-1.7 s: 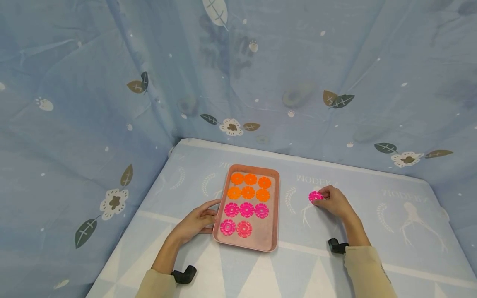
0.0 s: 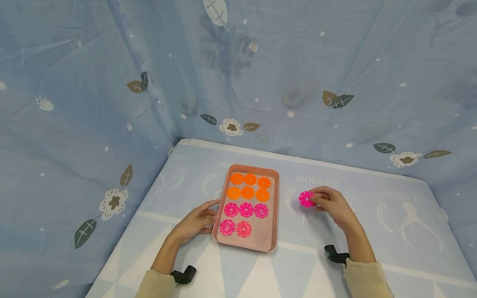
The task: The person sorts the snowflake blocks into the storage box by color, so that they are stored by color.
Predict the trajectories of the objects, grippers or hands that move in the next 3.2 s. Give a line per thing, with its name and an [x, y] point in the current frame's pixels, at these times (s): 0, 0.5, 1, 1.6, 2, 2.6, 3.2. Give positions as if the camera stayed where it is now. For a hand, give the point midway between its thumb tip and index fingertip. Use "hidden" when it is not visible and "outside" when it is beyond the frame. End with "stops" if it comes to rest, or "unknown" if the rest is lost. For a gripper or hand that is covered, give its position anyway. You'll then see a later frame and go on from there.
magenta snowflake block: [306, 199] [292, 200] [273, 200] [252, 201] [249, 210] [258, 230] [260, 233]
right hand: [309, 196] [292, 197] [272, 196] [253, 197] [249, 206] [255, 225] [254, 224]

